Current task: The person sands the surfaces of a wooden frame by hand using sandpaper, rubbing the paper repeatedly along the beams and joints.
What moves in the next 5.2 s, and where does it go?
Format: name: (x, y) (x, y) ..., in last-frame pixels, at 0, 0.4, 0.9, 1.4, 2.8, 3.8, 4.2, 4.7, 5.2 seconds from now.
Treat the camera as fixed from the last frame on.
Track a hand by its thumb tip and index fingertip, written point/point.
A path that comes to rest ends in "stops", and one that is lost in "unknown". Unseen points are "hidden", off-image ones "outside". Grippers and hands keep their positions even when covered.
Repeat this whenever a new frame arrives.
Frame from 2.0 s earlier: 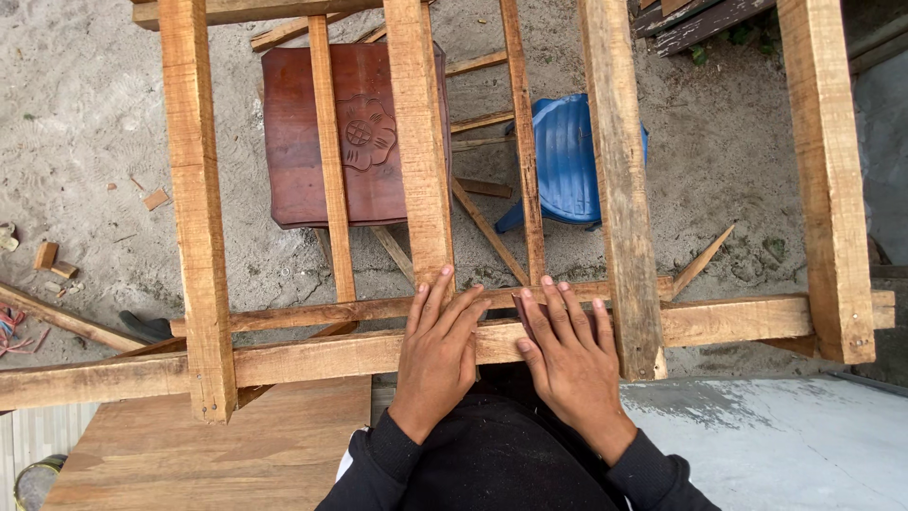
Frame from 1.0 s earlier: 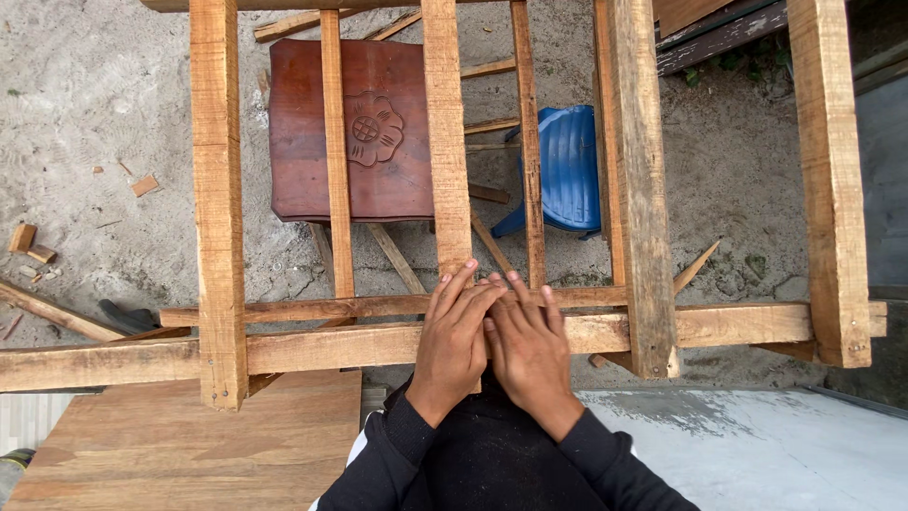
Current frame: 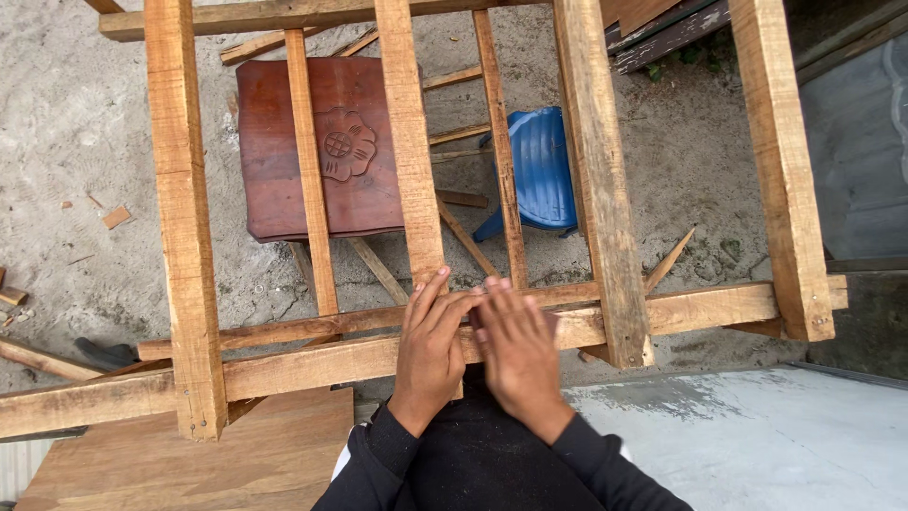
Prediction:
reddish-brown sandpaper piece: (516, 326) (517, 325) hidden hidden (522, 326) (490, 318) (521, 316) (549, 307) (509, 328)
left hand: (456, 320)/(480, 297) (458, 319)/(479, 294) (452, 319)/(480, 296) (453, 320)/(481, 295) (454, 327)/(465, 309) (469, 327)/(467, 277) (466, 334)/(462, 281) stops
right hand: (478, 331)/(485, 288) (469, 332)/(474, 295) (545, 320)/(524, 294) (521, 326)/(510, 292) (524, 311)/(530, 301) (491, 335)/(489, 292) (515, 327)/(513, 294) (562, 318)/(548, 296) (514, 335)/(516, 297)

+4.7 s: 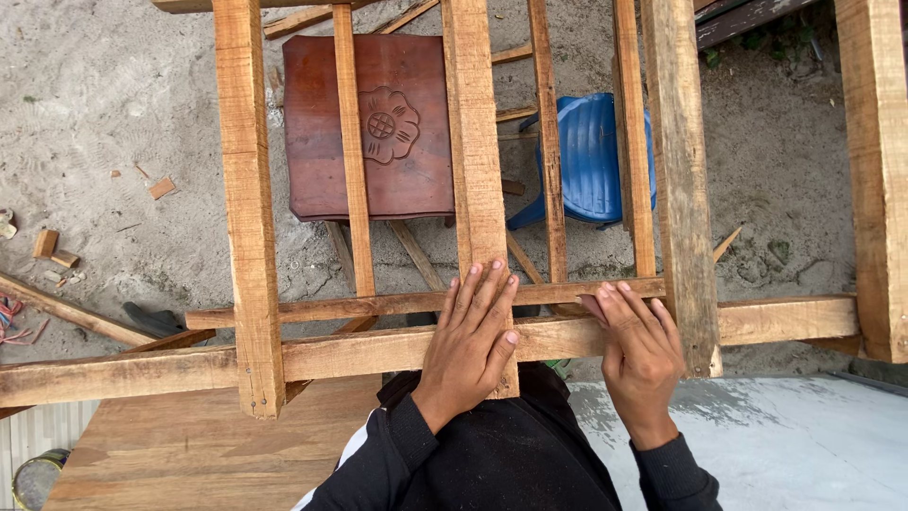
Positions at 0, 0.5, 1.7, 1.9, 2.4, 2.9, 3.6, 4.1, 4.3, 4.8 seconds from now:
reddish-brown sandpaper piece: (602, 309) (561, 329) (541, 307) (581, 300) (548, 329) (552, 328) (555, 331) (538, 347) (484, 347) (492, 349)
left hand: (513, 332)/(512, 279) (515, 337)/(512, 283) (515, 336)/(513, 283) (517, 341)/(515, 286) (516, 343)/(516, 288) (511, 340)/(513, 288) (524, 345)/(526, 293) (501, 343)/(502, 289) (449, 340)/(456, 299) (430, 329)/(429, 333)
right hand: (615, 321)/(602, 298) (566, 336)/(569, 298) (540, 312)/(551, 310) (584, 300)/(595, 303) (531, 332)/(538, 332) (555, 328)/(554, 336) (548, 331)/(557, 328) (542, 340)/(538, 340) (481, 353)/(491, 325) (481, 360)/(501, 356)

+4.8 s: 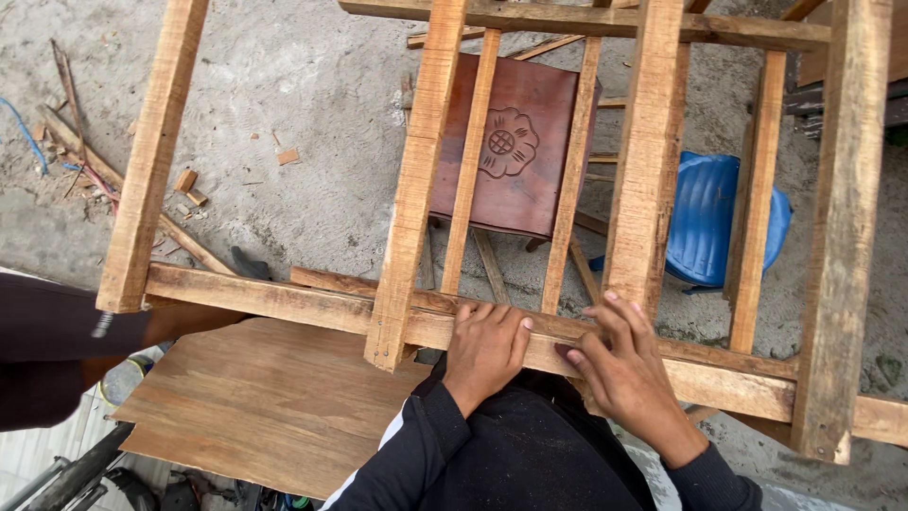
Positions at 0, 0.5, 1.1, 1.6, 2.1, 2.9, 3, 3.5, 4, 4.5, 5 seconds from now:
reddish-brown sandpaper piece: (582, 352) (586, 336) (529, 315) (497, 315) (497, 313) (491, 318) (489, 315) (484, 313) (494, 322) (504, 326) (506, 323)
left hand: (524, 321)/(518, 326) (519, 320)/(514, 315) (491, 313)/(495, 303) (464, 302)/(470, 295) (466, 302)/(471, 298) (469, 310)/(471, 303) (468, 311)/(471, 302) (466, 307)/(470, 298) (465, 305)/(471, 298) (458, 308)/(471, 296) (449, 310)/(471, 297)
right hand: (570, 360)/(588, 362) (549, 334)/(565, 327) (526, 310)/(541, 310) (491, 312)/(509, 305) (494, 309)/(514, 303) (490, 317)/(501, 314) (486, 315)/(497, 307) (480, 313)/(493, 311) (495, 318)/(504, 316) (505, 308)/(517, 317) (507, 301)/(519, 311)

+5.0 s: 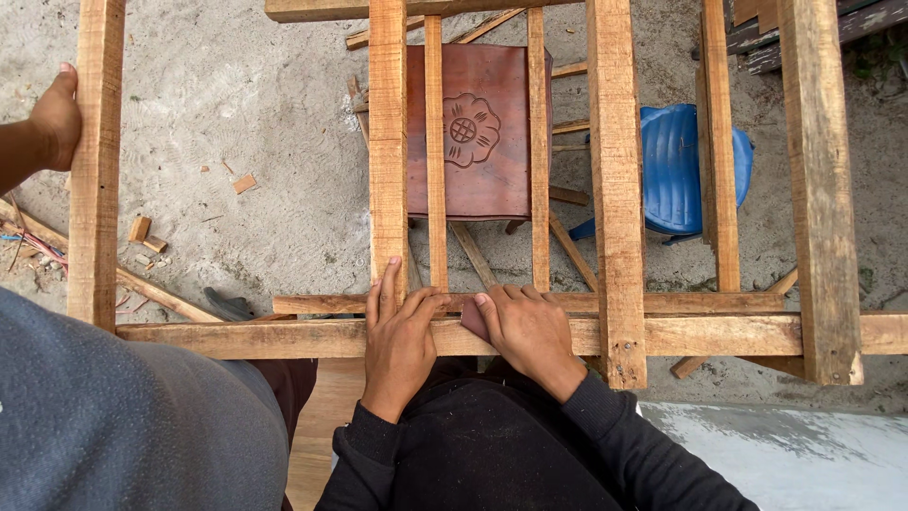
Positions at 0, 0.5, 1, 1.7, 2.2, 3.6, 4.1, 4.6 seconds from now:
reddish-brown sandpaper piece: (482, 318) (455, 328) (450, 320) (471, 327) (465, 326) (462, 325) (483, 316) (495, 308)
left hand: (423, 316)/(443, 298) (424, 316)/(442, 300) (428, 313)/(445, 294) (435, 304)/(442, 290) (434, 305)/(441, 293) (446, 313)/(453, 298) (456, 297)/(466, 283) (470, 297)/(476, 283)
right hand: (479, 297)/(494, 304) (450, 313)/(465, 310) (448, 305)/(458, 303) (469, 306)/(480, 306) (461, 301)/(473, 301) (452, 311)/(466, 307) (476, 301)/(487, 297) (487, 310)/(503, 297)

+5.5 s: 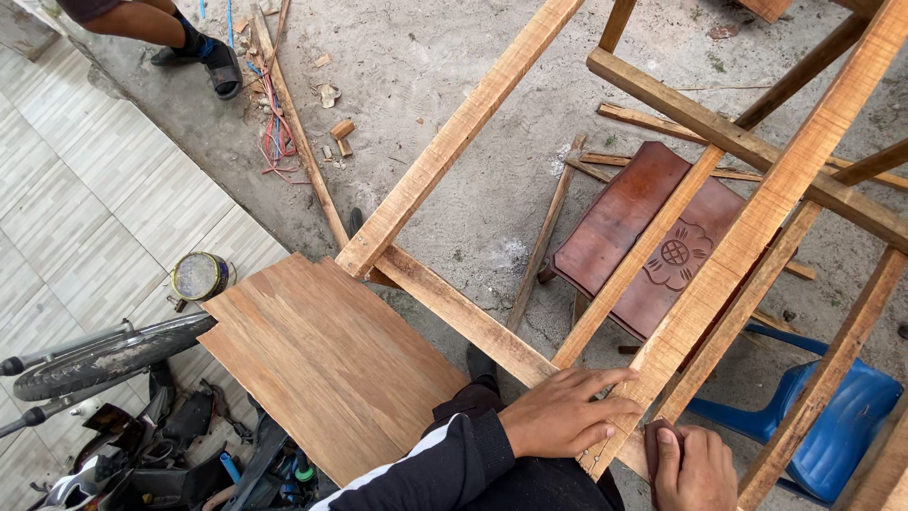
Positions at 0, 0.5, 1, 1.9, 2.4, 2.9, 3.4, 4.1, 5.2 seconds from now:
reddish-brown sandpaper piece: (660, 446) (634, 435) (585, 403) (596, 403) (588, 399) (575, 405) (557, 408) (491, 334) (496, 346)
left hand: (613, 435)/(638, 409) (589, 391)/(603, 368) (573, 365)/(590, 351) (553, 359)/(564, 348) (536, 348)/(534, 345) (537, 344)/(531, 345) (523, 356)/(523, 355) (448, 273)/(452, 271) (441, 276)/(441, 274)
right hand: (656, 427)/(666, 428) (639, 423)/(648, 430) (587, 400)/(597, 396) (577, 399)/(596, 392) (564, 376)/(582, 367) (556, 375)/(567, 375) (548, 383)/(558, 384) (486, 329)/(501, 335) (477, 322)/(493, 326)

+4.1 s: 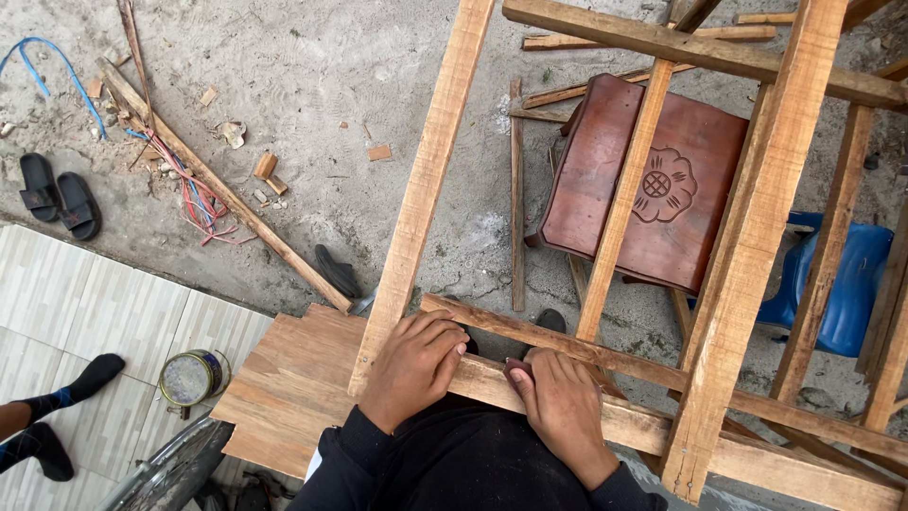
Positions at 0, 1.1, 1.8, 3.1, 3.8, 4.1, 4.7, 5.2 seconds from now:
reddish-brown sandpaper piece: (525, 372) (538, 392) (508, 384) (436, 396) (432, 410) (434, 415) (393, 394) (315, 300)
left hand: (461, 345)/(461, 337) (455, 350)/(452, 344) (454, 349)/(451, 349) (374, 413)/(381, 412) (412, 362)/(412, 356) (418, 364)/(407, 357) (359, 305)/(367, 309) (323, 274)/(322, 256)
right hand: (518, 372)/(533, 366) (508, 374)/(525, 369) (489, 366)/(505, 364) (426, 360)/(438, 363) (417, 373)/(430, 378) (416, 377)/(427, 384) (365, 340)/(386, 344) (328, 300)/(335, 311)

